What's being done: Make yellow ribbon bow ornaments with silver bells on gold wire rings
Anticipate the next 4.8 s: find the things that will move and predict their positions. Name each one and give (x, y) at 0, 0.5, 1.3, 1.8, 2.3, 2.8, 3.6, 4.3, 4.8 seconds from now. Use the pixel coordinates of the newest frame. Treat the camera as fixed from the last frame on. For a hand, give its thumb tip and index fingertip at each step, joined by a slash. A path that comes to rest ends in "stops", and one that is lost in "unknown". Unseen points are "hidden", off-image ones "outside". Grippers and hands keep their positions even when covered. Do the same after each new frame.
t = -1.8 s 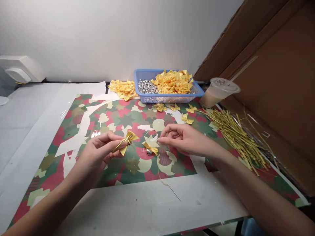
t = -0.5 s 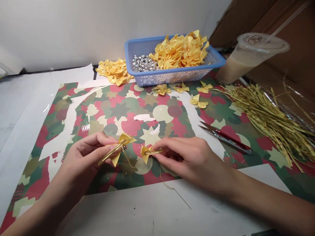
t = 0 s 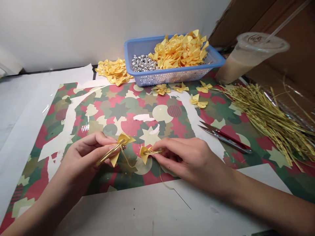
yellow bow with bell on gold ring: (120, 147) (120, 145) (120, 145) (120, 145) (118, 147) (118, 148) (106, 148) (106, 153) (110, 158)
yellow bow with bell on gold ring: (146, 153) (146, 155) (145, 155) (144, 155) (144, 155) (146, 153) (138, 163) stops
needle with gold thread: (183, 199) (183, 199) (183, 199) (183, 199) (183, 199) (183, 199) (177, 197) (156, 188) (142, 157)
left hand: (117, 144)/(110, 153) (118, 144)/(109, 153) (118, 144)/(109, 154) (118, 144)/(110, 152) (116, 145)/(108, 154) (116, 146)/(108, 155) (111, 154)/(101, 158) (109, 153)/(107, 157) (114, 164)/(119, 166)
right hand: (158, 151)/(153, 157) (160, 152)/(157, 159) (161, 154)/(156, 159) (158, 156)/(155, 160) (157, 157)/(154, 162) (157, 156)/(155, 163) (189, 199)/(196, 209) (162, 198)/(170, 202) (137, 160)/(144, 155)

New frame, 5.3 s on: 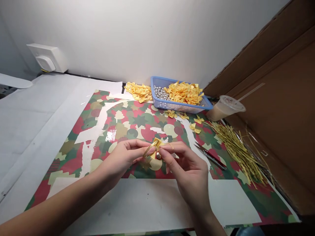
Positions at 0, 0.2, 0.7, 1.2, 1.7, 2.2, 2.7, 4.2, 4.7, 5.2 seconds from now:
yellow bow with bell on gold ring: (155, 146) (155, 146) (154, 147) (155, 147) (158, 147) (159, 146) (159, 146) (161, 149) stops
left hand: (161, 154)/(153, 152) (161, 153)/(153, 153) (161, 149)/(154, 153) (160, 147)/(155, 154) (161, 148)/(158, 153) (160, 149)/(157, 154) (161, 149)/(156, 154) (163, 150)/(158, 154) (163, 149)/(157, 153) (164, 150)/(162, 151)
right hand: (163, 151)/(160, 153) (163, 150)/(160, 152) (162, 151)/(159, 153) (162, 149)/(160, 151) (165, 150)/(163, 150) (166, 151)/(164, 152) (166, 152)/(163, 153) (163, 155)/(161, 158) stops

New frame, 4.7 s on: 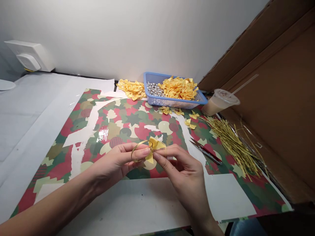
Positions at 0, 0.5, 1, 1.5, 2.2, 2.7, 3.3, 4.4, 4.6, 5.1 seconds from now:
right hand: (155, 154)/(153, 160) (156, 154)/(153, 160) (155, 154)/(152, 160) (156, 154)/(150, 152) (159, 154)/(156, 155) (160, 155)/(156, 156) (160, 156)/(155, 157) (161, 157)/(157, 158) stops

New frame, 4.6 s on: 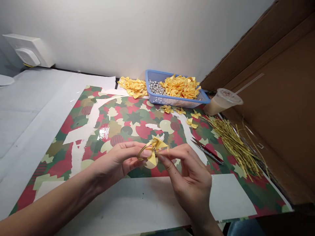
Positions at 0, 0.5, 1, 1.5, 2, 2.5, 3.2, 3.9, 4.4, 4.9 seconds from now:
left hand: (155, 153)/(152, 153) (155, 152)/(151, 149) (158, 153)/(153, 150) (155, 154)/(151, 151) (156, 154)/(155, 156) (155, 155)/(154, 158) (152, 157)/(153, 162) (153, 159)/(152, 161) (151, 157)/(151, 156) (152, 157)/(153, 156)

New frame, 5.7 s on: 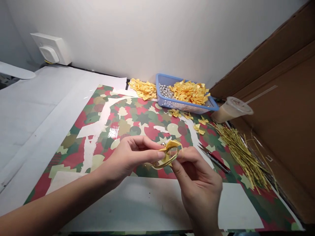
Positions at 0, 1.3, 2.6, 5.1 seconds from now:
yellow bow with bell on gold ring: (168, 151) (158, 139) (159, 155) (161, 156)
left hand: (167, 156)/(160, 156) (158, 144)/(154, 147) (157, 162)/(159, 163) (154, 161)/(154, 162)
right hand: (170, 157)/(169, 160) (213, 166)/(231, 154) (166, 159)/(162, 165) unknown

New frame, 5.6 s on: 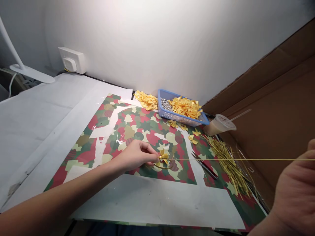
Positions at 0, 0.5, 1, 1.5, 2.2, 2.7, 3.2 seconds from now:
yellow bow with bell on gold ring: (163, 157) (163, 157) (164, 158) (165, 158) (161, 148) (159, 146) (156, 143)
needle with gold thread: hidden hidden (259, 84) (246, 75) (245, 73) (211, 97) (192, 111)
left hand: (158, 161)/(157, 161) (159, 161)/(157, 160) (160, 160)/(161, 160) (161, 159)/(162, 159) (159, 147)/(159, 148) (155, 143)/(155, 144) (152, 142)/(153, 143)

